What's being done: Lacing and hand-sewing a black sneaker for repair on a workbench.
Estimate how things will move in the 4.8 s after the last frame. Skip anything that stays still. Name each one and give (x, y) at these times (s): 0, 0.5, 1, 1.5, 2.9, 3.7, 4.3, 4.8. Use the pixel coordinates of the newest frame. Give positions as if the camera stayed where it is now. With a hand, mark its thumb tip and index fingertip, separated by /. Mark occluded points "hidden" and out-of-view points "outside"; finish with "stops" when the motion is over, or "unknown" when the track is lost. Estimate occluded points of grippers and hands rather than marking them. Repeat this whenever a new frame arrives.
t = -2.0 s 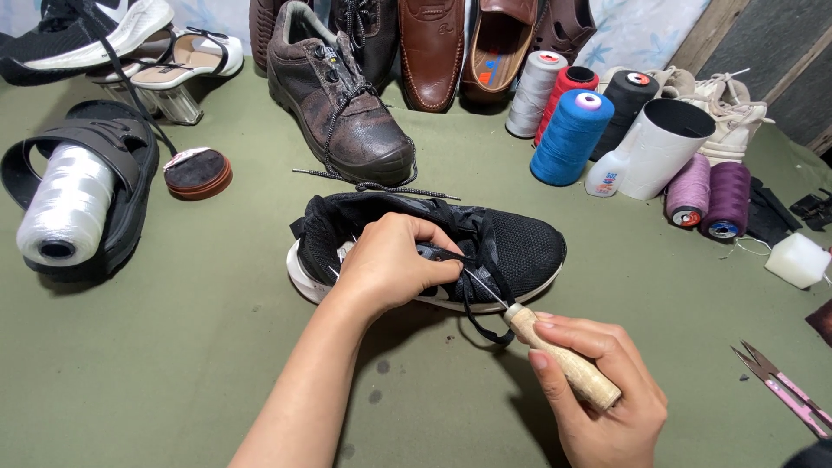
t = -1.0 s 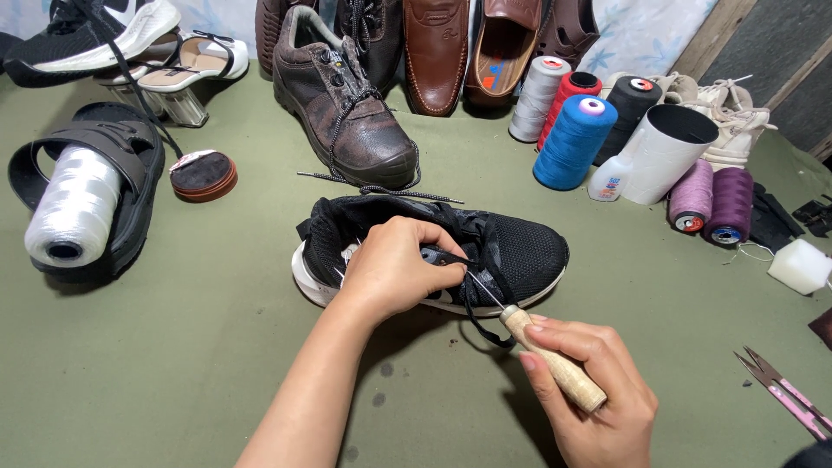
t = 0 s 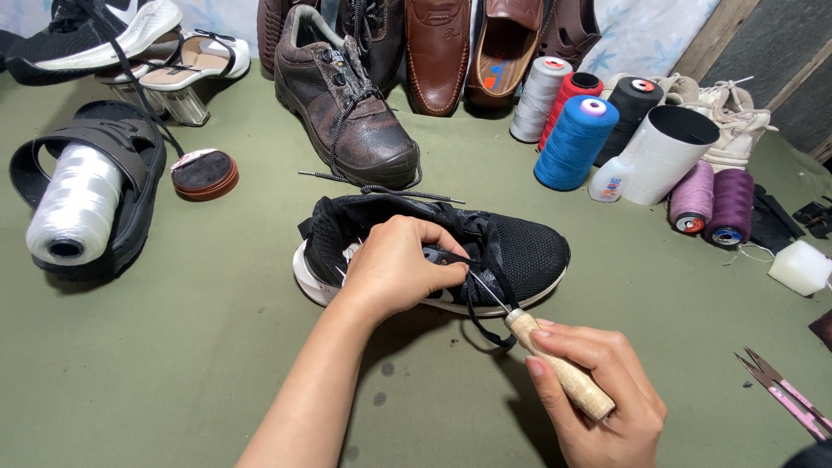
awl with wooden handle: (547, 352) (541, 350) (541, 351) (557, 357) (541, 351) (553, 361) (546, 354) (572, 356)
right hand: (535, 356)/(540, 339) (527, 352)/(529, 338) (524, 353)/(529, 336) (544, 353)/(550, 340) (527, 352)/(536, 337) (541, 350)/(548, 347) (534, 348)/(539, 341) (564, 345)/(570, 341)

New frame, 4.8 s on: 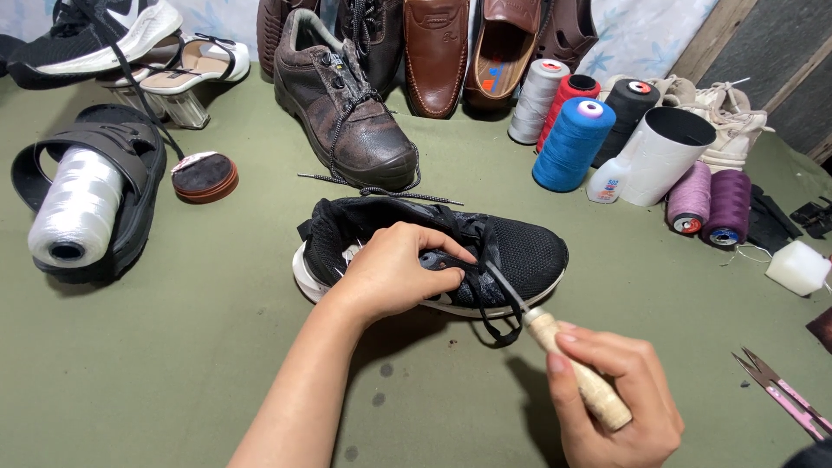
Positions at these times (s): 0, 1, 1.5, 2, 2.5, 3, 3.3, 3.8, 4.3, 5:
black knit sneaker with white sole: (439, 256) (438, 254) (461, 299) (467, 296) (469, 302) stops
awl with wooden handle: (566, 355) (585, 332) (576, 320) stops
black shoelace: (485, 273) (485, 273) (485, 313) (477, 308) (487, 316) (472, 251) (437, 222) (477, 300) (475, 298) (489, 297)
left hand: (455, 276)/(473, 267) (467, 290)/(463, 276) (464, 316)/(448, 318) (433, 302)/(449, 301) (450, 295)/(463, 297) (484, 187)/(470, 166) (435, 101)/(411, 102) (448, 290)/(418, 238) (439, 291)/(425, 299) (430, 275)/(419, 289)
right hand: (560, 344)/(566, 341) (558, 328)/(565, 301) (544, 338)/(531, 327) (513, 376)/(516, 354) (501, 317)/(517, 257) (478, 367)/(521, 279) (481, 363)/(518, 280) (487, 361)/(519, 279) (517, 299)/(504, 263) (565, 248)/(559, 252)

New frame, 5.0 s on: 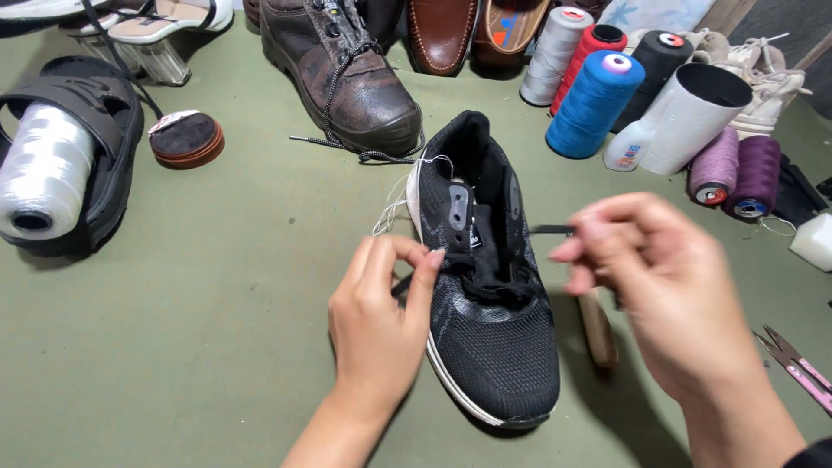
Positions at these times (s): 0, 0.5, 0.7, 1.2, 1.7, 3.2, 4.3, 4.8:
black knit sneaker with white sole: (486, 279) (503, 269) (514, 281) (496, 300) (492, 293) (499, 302) (568, 349) (568, 349)
black shoelace: (501, 276) (528, 263) (550, 254) (509, 291) (509, 291) (509, 290) (556, 343) (595, 402)
left hand: (435, 251)/(423, 267) (459, 235)/(436, 257) (446, 230)/(418, 254) (303, 90)/(259, 25) (562, 435)/(470, 308) (479, 286)/(460, 281) (477, 336)/(495, 335) (563, 427)/outside
right hand: (586, 222)/(578, 225) (630, 206)/(610, 195) (702, 215)/(677, 201) (784, 135)/(804, 68) (529, 267)/(506, 219) (515, 326)/(520, 288) (554, 361)/(573, 276) (582, 420)/(564, 435)

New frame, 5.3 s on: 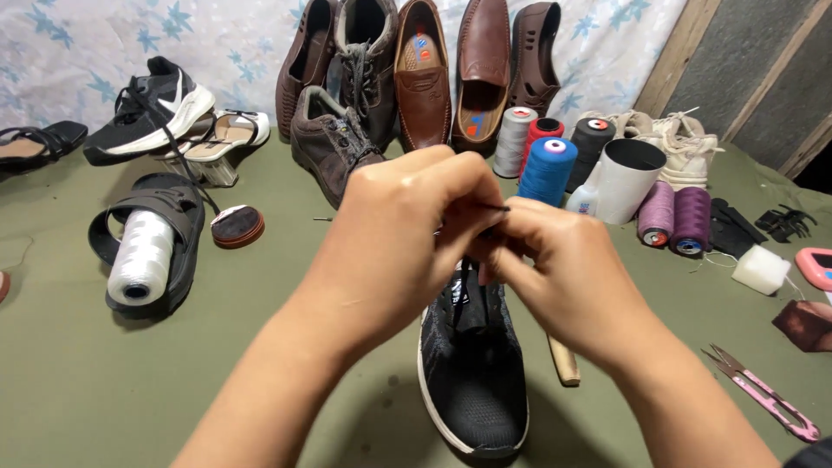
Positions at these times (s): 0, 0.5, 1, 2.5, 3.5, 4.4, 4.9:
black shoelace: (478, 266) (478, 244) (470, 243) (475, 314) stops
left hand: (489, 212)/(483, 212) (549, 460)/(518, 384) (548, 467)/(516, 385) (458, 346)/(452, 345) (442, 348)/(450, 344) (463, 351)/(455, 330) (463, 360)/(460, 325)
right hand: (483, 244)/(481, 262) (473, 172)/(470, 199) (483, 151)/(472, 179) (493, 354)/(510, 335) (503, 338)/(507, 328) (499, 325)/(494, 314) (474, 319)/(489, 291)

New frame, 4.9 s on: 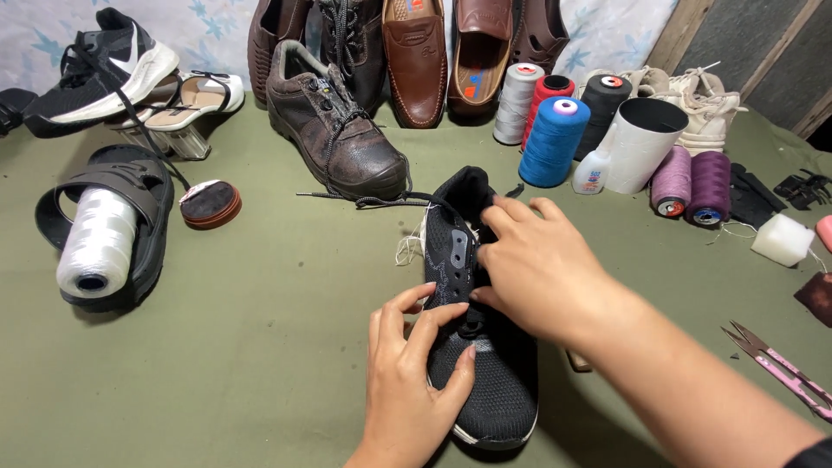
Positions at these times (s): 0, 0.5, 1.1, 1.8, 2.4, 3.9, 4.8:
black shoelace: (474, 302) (484, 297) (487, 298) (494, 303) (492, 300) (483, 308) (478, 299)
left hand: (468, 348)/(463, 310) (466, 356)/(470, 313) (474, 335)/(475, 307) (483, 298)/(472, 303) (476, 311)/(473, 290) (477, 310)/(480, 306) (458, 272)/(456, 269)
right hand: (477, 301)/(493, 269) (492, 290)/(514, 287) (512, 254)/(520, 242) (518, 326)/(516, 321) (531, 321)/(543, 310) (495, 310)/(491, 315) (538, 286)/(523, 272)

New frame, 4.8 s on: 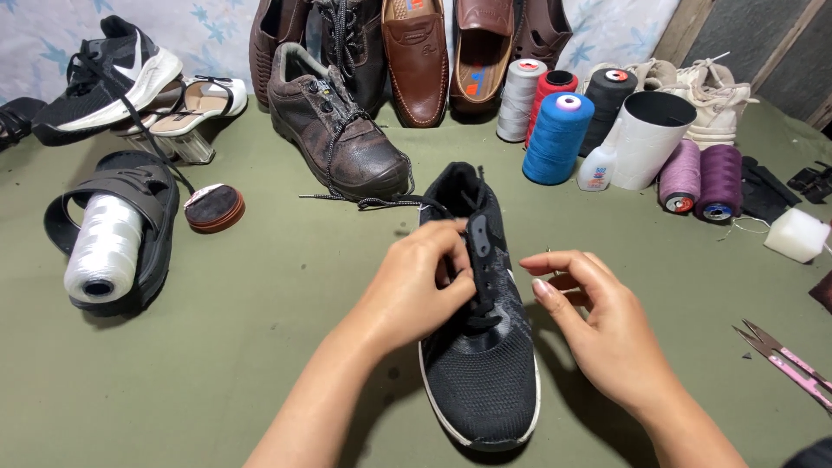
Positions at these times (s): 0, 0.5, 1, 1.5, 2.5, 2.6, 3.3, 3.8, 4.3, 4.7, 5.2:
black knit sneaker with white sole: (477, 308) (478, 314) (480, 310) (477, 310) (469, 312) (471, 314) (471, 314) (471, 314) (462, 318) (455, 327) (454, 325)
black shoelace: (480, 299) (476, 317) (476, 314) (474, 313) (473, 305) (473, 305) (472, 300) (522, 270) (511, 354) (435, 305) (464, 311)
left hand: (460, 272)/(458, 269) (498, 387)/(426, 317) (500, 390)/(421, 319) (502, 391)/(420, 320) (517, 399)/(418, 316) (505, 393)/(420, 316) (328, 370)/(332, 380) (451, 272)/(447, 220) (416, 275)/(416, 263) (408, 279)/(412, 263) (449, 328)/(420, 339)
right hand: (541, 285)/(526, 271) (485, 335)/(490, 317) (473, 340)/(496, 332) (474, 317)/(482, 329) (498, 266)/(495, 221) (500, 266)/(496, 230) (475, 310)/(485, 311) (545, 220)/(536, 222) (556, 317)/(519, 318) (459, 308)/(445, 307) (487, 306)/(493, 293)

